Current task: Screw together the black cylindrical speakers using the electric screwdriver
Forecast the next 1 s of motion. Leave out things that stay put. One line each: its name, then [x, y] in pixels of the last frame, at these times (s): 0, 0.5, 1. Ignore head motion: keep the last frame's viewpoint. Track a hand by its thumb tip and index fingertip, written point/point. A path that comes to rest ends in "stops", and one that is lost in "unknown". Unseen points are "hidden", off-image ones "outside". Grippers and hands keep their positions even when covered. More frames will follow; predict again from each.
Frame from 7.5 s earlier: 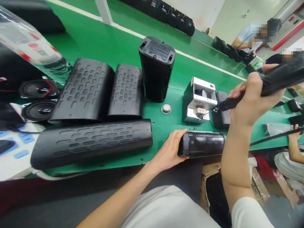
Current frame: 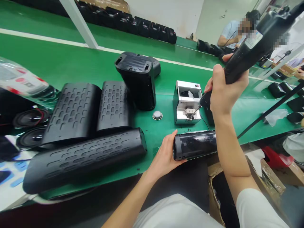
black electric screwdriver: hidden [256, 78] [233, 68]

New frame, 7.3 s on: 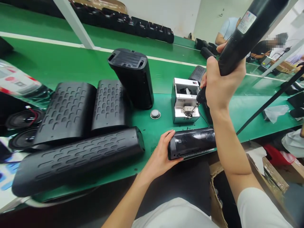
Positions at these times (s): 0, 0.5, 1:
black electric screwdriver: [231, 56] [244, 66] [230, 58]
right hand: [206, 58]/[219, 53] [222, 62]/[231, 58] [209, 52]/[219, 52]

